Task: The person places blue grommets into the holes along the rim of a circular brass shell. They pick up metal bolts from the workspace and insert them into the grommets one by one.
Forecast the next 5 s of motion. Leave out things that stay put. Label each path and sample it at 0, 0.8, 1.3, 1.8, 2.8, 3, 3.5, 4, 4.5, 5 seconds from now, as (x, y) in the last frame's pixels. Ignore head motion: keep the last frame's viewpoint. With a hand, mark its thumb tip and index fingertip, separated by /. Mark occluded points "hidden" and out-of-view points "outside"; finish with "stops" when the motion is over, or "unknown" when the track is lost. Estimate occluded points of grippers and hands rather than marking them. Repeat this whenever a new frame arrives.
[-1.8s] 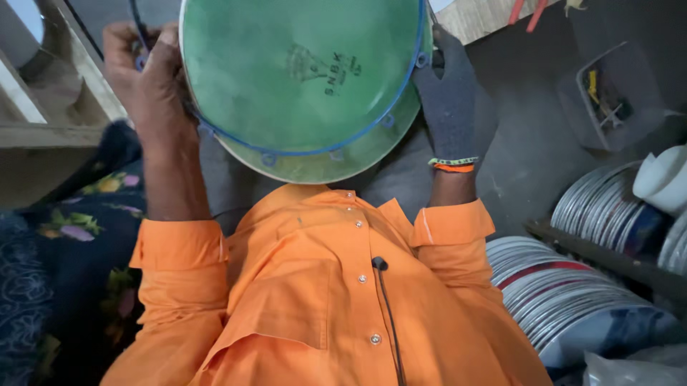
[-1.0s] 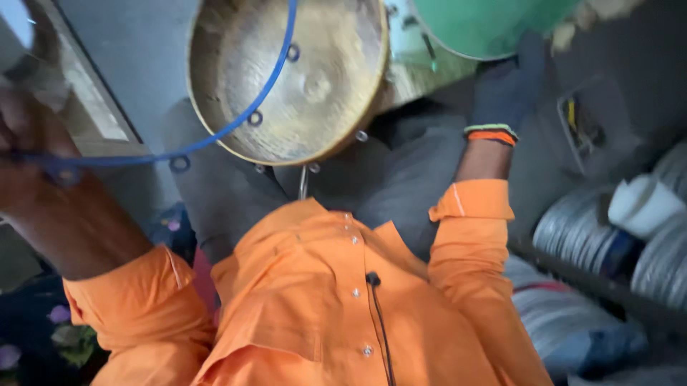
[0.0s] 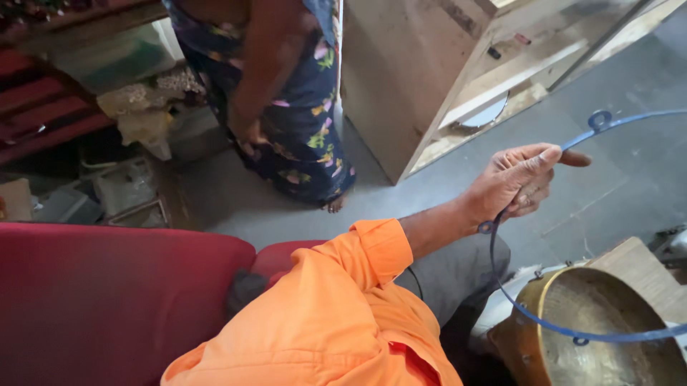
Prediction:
blue hoop with eyelets: (569, 333) (384, 211) (488, 240) (479, 315) (459, 319) (456, 321) (440, 335) (438, 312) (427, 336) (468, 351)
left hand: (549, 153)/(581, 166) (502, 193)/(514, 200) (574, 317)/(577, 323) (559, 306)/(560, 309) (489, 209)/(482, 210) (482, 211)/(476, 212) unknown
right hand: (536, 205)/(535, 194) (537, 229)/(539, 220) (594, 317)/(628, 321) (573, 367)/(605, 370) outside outside outside outside outside outside

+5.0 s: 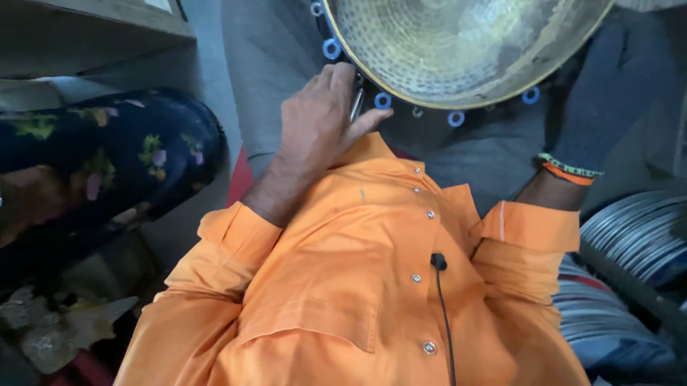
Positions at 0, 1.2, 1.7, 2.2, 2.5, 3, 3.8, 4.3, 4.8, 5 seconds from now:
blue hoop with eyelets: (456, 117) (416, 101) (405, 98) (393, 94) (389, 92) (387, 95) (431, 99) stops
left hand: (388, 112)/(350, 79) (354, 69)/(339, 54) (350, 61)/(339, 47) (336, 54)/(328, 41) (329, 48)/(320, 44) (329, 43)/(321, 41) (322, 33)/(323, 37) (317, 32)/(307, 27) (312, 30)/(295, 36) (307, 33)/(296, 28)
right hand: (612, 41)/(615, 24) (579, 56)/(581, 50) (574, 63)/(580, 62) (566, 79)/(567, 77) (561, 78)/(561, 71) (523, 87)/(548, 67) (572, 53)/(589, 36) (567, 56)/(590, 38) (570, 55)/(587, 33) (560, 55)/(580, 45)

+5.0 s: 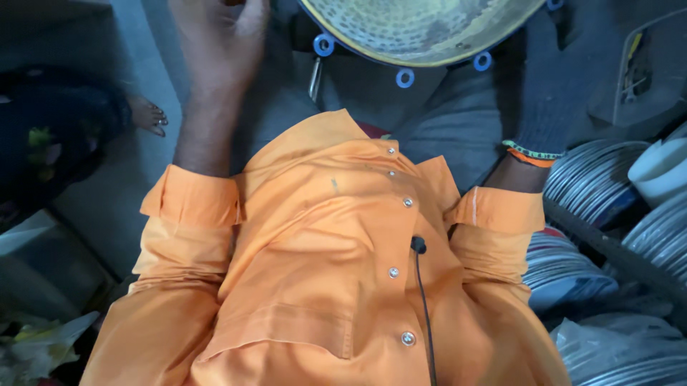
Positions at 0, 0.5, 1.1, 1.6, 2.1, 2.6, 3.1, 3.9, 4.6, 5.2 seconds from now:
blue hoop with eyelets: (405, 76) (402, 72) (402, 72) (379, 72) (386, 68) (380, 78) (366, 77) (361, 79) (327, 72) (367, 92)
round brass drum shell: (419, 24) (419, 24) (419, 24) (414, 24) (411, 21) (412, 11) (428, 7) (444, 2) (430, 3) (436, 4)
right hand: (536, 19)/(556, 7) (505, 64)/(523, 42) (464, 69)/(484, 54) (447, 84)/(467, 71) (493, 80)/(529, 49) (468, 93)/(489, 69) (490, 57)/(515, 45) (440, 97)/(462, 81) (465, 83)/(494, 59) (445, 98)/(466, 82)

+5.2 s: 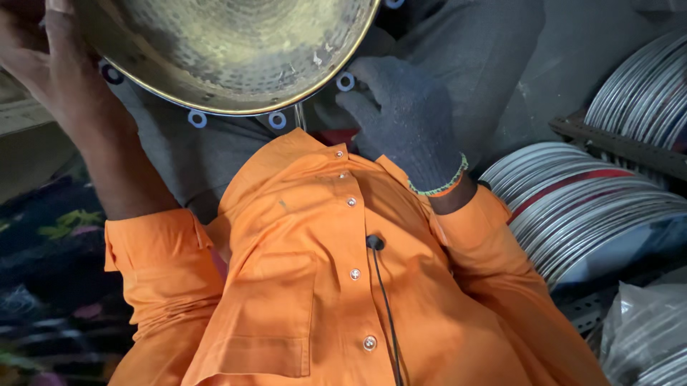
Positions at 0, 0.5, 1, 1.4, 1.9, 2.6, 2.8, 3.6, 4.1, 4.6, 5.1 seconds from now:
blue hoop with eyelets: (277, 118) (251, 120) (296, 130) (347, 100) (262, 96) (290, 105) (291, 106) (297, 101) (292, 104) (314, 91) (329, 94)
round brass drum shell: (231, 43) (232, 42) outside outside (236, 11) (261, 42) (260, 45) (287, 44) (288, 44) stops
left hand: (63, 10)/(49, 1) (62, 11)/(49, 1) (169, 31)/(173, 29) (160, 35)/(153, 13) (59, 28)/(67, 36) (95, 25)/(104, 35) (102, 29)/(106, 33) (265, 113)/(247, 108) (264, 112)/(244, 113) (240, 105)/(225, 104) (215, 96)/(198, 99)
right hand: (341, 97)/(352, 74) (334, 112)/(338, 92) (406, 92)/(418, 54) (393, 77)/(400, 44) (372, 53)/(374, 10) (374, 61)/(388, 31) (377, 54)/(387, 28) (387, 45)/(394, 25) (386, 42)/(394, 27) (380, 49)/(389, 36) (394, 36)/(402, 21)

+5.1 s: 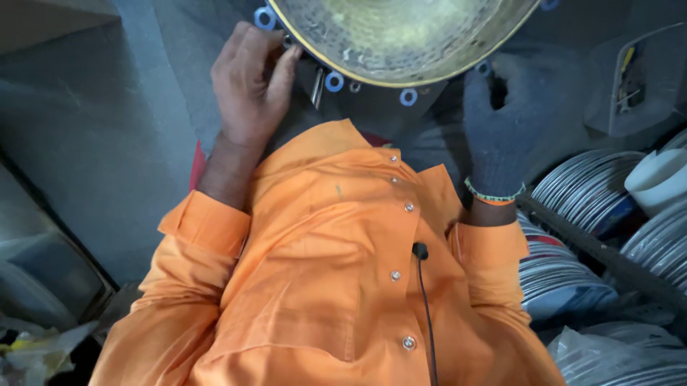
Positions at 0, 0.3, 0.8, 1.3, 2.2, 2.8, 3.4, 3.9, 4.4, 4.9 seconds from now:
blue hoop with eyelets: (408, 95) (411, 90) (419, 91) (422, 89) (393, 84) (392, 83) (371, 94) (377, 87) (346, 94) (346, 93)
round brass drum shell: (399, 32) (414, 27) (411, 31) (403, 38) (391, 36) (398, 37) (385, 39) (371, 35) (367, 37) (362, 34)
left hand: (296, 48)/(281, 42) (300, 32)/(261, 18) (285, 31)/(269, 18) (281, 27)/(268, 16) (286, 42)/(276, 37) (289, 39)/(276, 34) outside (225, 10)/(226, 6) (238, 19)/(242, 17) (286, 64)/(283, 57)
right hand: (481, 71)/(494, 61) (485, 71)/(495, 65) (497, 74)/(508, 63) (423, 110)/(442, 89) (419, 91)/(433, 89) (416, 94)/(430, 99) (414, 118)/(421, 102) (479, 88)/(501, 61) (434, 109)/(442, 97) (484, 119)/(494, 103)

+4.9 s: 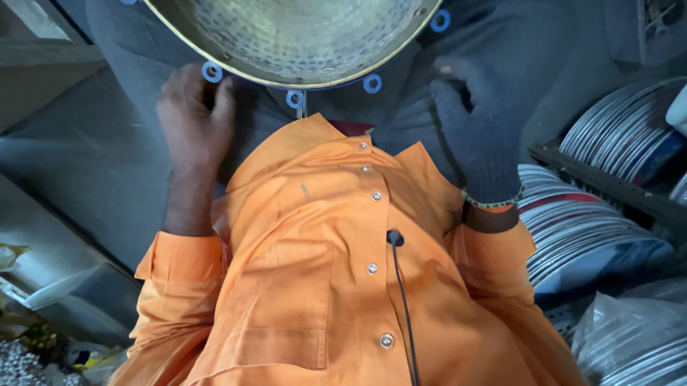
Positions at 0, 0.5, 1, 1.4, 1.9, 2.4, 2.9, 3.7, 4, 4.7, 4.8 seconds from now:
blue hoop with eyelets: (296, 95) (288, 95) (331, 94) (302, 92) (294, 102) (288, 100) (290, 99) (304, 104) (308, 103) (334, 96) (335, 96)
left hand: (227, 83)/(222, 77) (292, 107)/(286, 95) (251, 101)/(248, 89) (187, 59)/(183, 59) (204, 65)/(200, 61) (293, 124)/(286, 113) (297, 117)/(283, 107) (240, 94)/(224, 93) (243, 97)/(224, 91) (278, 109)/(249, 93) (274, 102)/(250, 95)
right hand: (440, 90)/(447, 71) (443, 66)/(460, 26) (409, 80)/(418, 43) (360, 115)/(358, 86) (331, 145)/(315, 102) (443, 88)/(451, 64) (423, 68)/(444, 23) (385, 103)/(394, 71) (393, 101)/(399, 70) (394, 103)/(396, 84) (411, 94)/(425, 65)

